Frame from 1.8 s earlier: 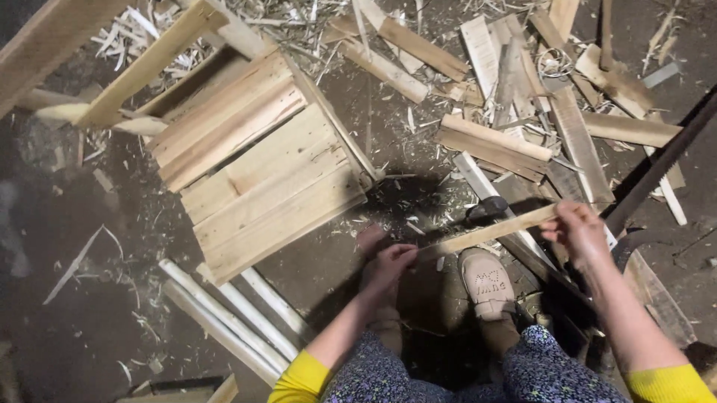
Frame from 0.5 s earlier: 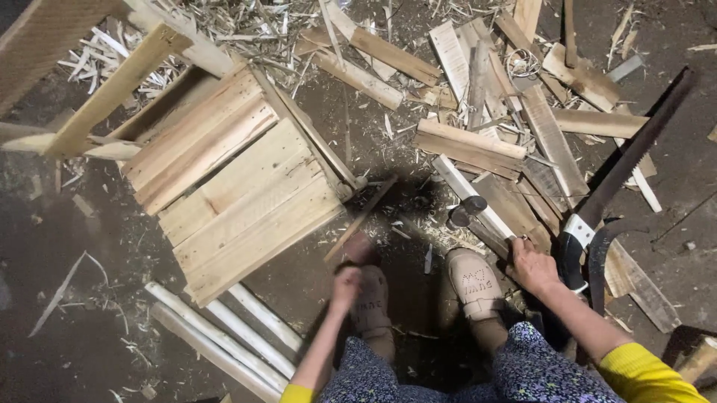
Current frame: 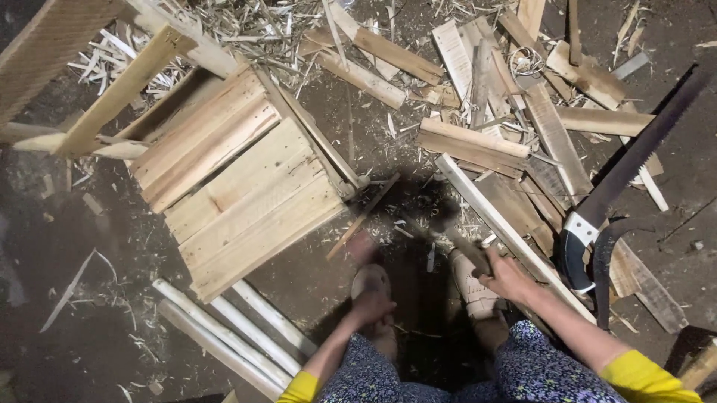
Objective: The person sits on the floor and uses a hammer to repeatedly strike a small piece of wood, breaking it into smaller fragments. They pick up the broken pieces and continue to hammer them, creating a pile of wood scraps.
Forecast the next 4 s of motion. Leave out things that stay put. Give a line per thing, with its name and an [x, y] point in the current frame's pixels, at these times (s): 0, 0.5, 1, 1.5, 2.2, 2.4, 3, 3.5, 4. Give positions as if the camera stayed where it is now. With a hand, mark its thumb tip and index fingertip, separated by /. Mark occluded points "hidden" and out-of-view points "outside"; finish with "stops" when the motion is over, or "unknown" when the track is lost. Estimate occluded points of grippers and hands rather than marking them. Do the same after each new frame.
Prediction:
hammer with dark wooden handle: [495, 278] [478, 271] [491, 273] stops
short pale rounded stick: [484, 135] [484, 135] [484, 135] [484, 135] [470, 144] [472, 156] [478, 193] [462, 181] [462, 181]
flat brown wooden slat: [472, 152] [472, 152] [472, 152] [472, 152] [467, 152] [482, 148] [498, 169] [489, 172] [473, 164]
right hand: [477, 281]/[480, 263] [475, 267]/[480, 256] [509, 241]/[518, 233] [506, 204]/[516, 190] [499, 180]/[515, 163] [507, 180]/[524, 166] [516, 220]/[505, 212] [514, 211]/[511, 180] [499, 205]/[500, 187]

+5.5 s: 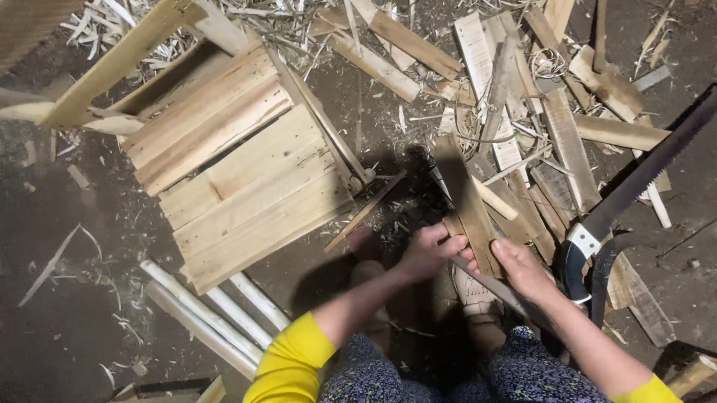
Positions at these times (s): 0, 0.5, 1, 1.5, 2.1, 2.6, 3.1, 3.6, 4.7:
hammer with dark wooden handle: [501, 292] [501, 292] [501, 292] [501, 292] [501, 292] [501, 292] [501, 292] [501, 292] [494, 274]
flat brown wooden slat: [467, 205] [461, 209] [461, 211] [459, 211] [468, 207] [444, 225] [440, 235] [438, 238] [394, 232]
left hand: [470, 243]/[464, 254] [464, 246]/[466, 253] [463, 243]/[459, 225] [464, 242]/[454, 234] [442, 235]/[438, 221] [430, 227]/[433, 225] [435, 230]/[438, 224] [444, 251]/[441, 248] [386, 226]/[391, 228]
right hand: [489, 246]/[475, 252] [493, 237]/[475, 251] [477, 254]/[470, 249] [471, 252]/[467, 252] [495, 244]/[505, 225] [486, 252]/[496, 229] [484, 248]/[487, 235] [476, 254]/[473, 249] [483, 280]/[473, 268]

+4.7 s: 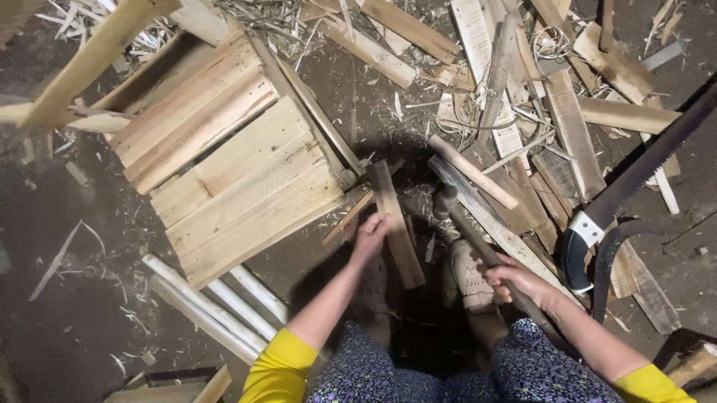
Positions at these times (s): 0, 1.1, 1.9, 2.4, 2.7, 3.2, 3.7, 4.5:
hammer with dark wooden handle: [497, 266] [541, 251] stops
flat brown wooden slat: [395, 224] [452, 249] [468, 243] [458, 242] [457, 246] [448, 238] [448, 237] [385, 212]
left hand: [387, 218]/[392, 220] [451, 263]/[451, 257] [449, 268]/[452, 255] [442, 260]/[449, 249] [442, 262]/[452, 254] [439, 243]/[450, 237] [444, 257]/[439, 229] [382, 234]/[383, 222]
right hand: [486, 271]/[477, 259] [479, 236]/[473, 230] [496, 224]/[490, 228] [496, 227]/[488, 226] [492, 230]/[488, 225] [468, 252]/[460, 239] [459, 260]/[456, 239] [463, 266]/[464, 250]

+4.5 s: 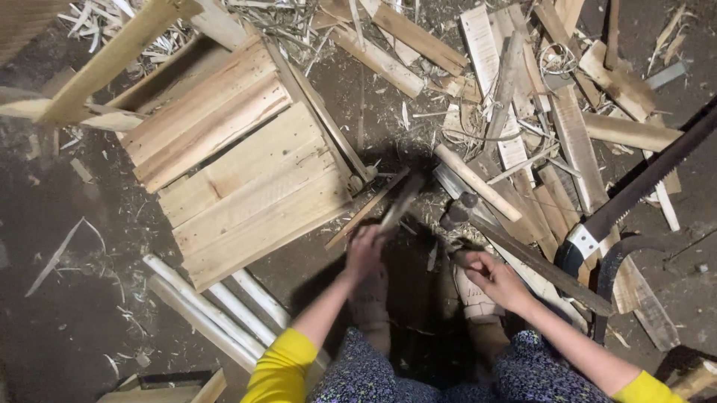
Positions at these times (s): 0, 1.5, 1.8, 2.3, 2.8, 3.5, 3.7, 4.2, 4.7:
hammer with dark wooden handle: [536, 262] [534, 263] [533, 263] [538, 258] [527, 264] [542, 274] [554, 232] [569, 240] [569, 240]
thin narrow wooden strip: [366, 209] [388, 203] [409, 179] [415, 169] stops
flat brown wooden slat: [390, 218] [395, 203] [417, 178] [421, 169] stops
curved dark billhook: [604, 292] [604, 292] [604, 292] [604, 292] [604, 292] [604, 292] [604, 292] [591, 302] [582, 280]
left hand: [385, 239]/[387, 228] [384, 232]/[374, 222] [420, 217]/[405, 203] [406, 258]/[403, 249] [397, 304]/[394, 296] [387, 293]/[390, 287] [384, 293]/[389, 287] [378, 291]/[380, 285] [379, 292]/[379, 275]
right hand: [465, 276]/[466, 259] [519, 261]/[523, 246] [519, 260]/[523, 244] [513, 262]/[520, 241] [519, 263]/[526, 254] [520, 273]/[529, 252] [536, 230]/[549, 215] [601, 319]/[625, 315] [566, 344]/[580, 343]

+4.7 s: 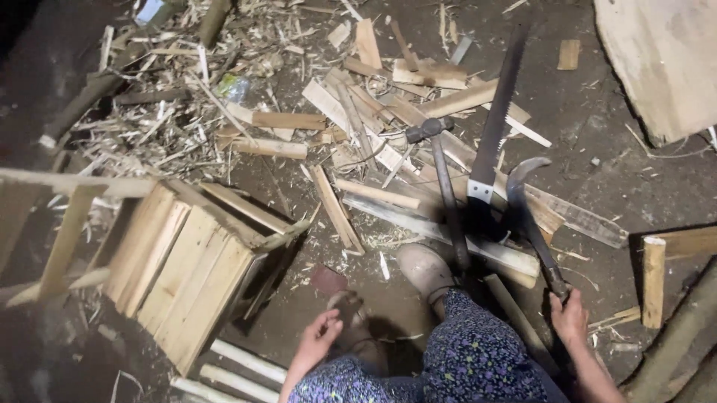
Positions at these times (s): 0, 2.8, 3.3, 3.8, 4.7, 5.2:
curved dark billhook: [533, 232] hidden hidden hidden [690, 264] [690, 264]
left hand: [340, 327]/[339, 312] [353, 399]/[335, 366] outside/[347, 379] outside/[346, 381] [352, 386]/[349, 370] unknown

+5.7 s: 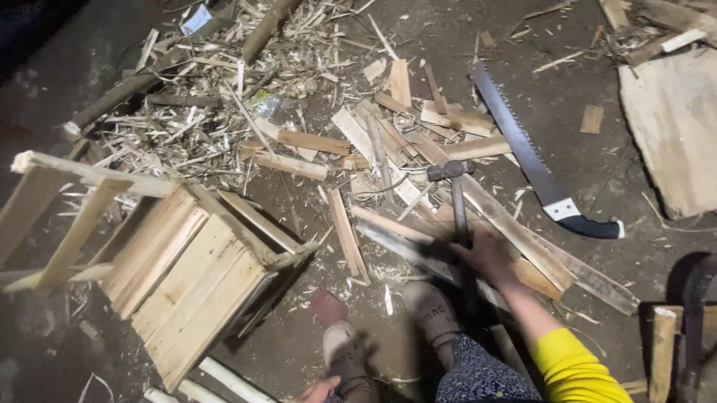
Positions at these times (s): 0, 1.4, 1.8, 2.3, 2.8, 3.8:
hammer with dark wooden handle: [464, 241] [414, 294] [417, 310] stops
long pale wooden plank: [446, 272] [446, 272] [454, 271] [460, 272] [468, 268] [492, 213]
left hand: [337, 380]/[332, 385] [377, 370]/[386, 371] [373, 373]/[381, 373] [373, 375]/[381, 373] [373, 374]/[381, 373] [370, 372]/[375, 370]
right hand: [457, 247]/[475, 241] [430, 315]/[425, 294] [433, 278]/[441, 273] [461, 277]/[464, 267] [467, 268]/[465, 260] [434, 253]/[445, 232]

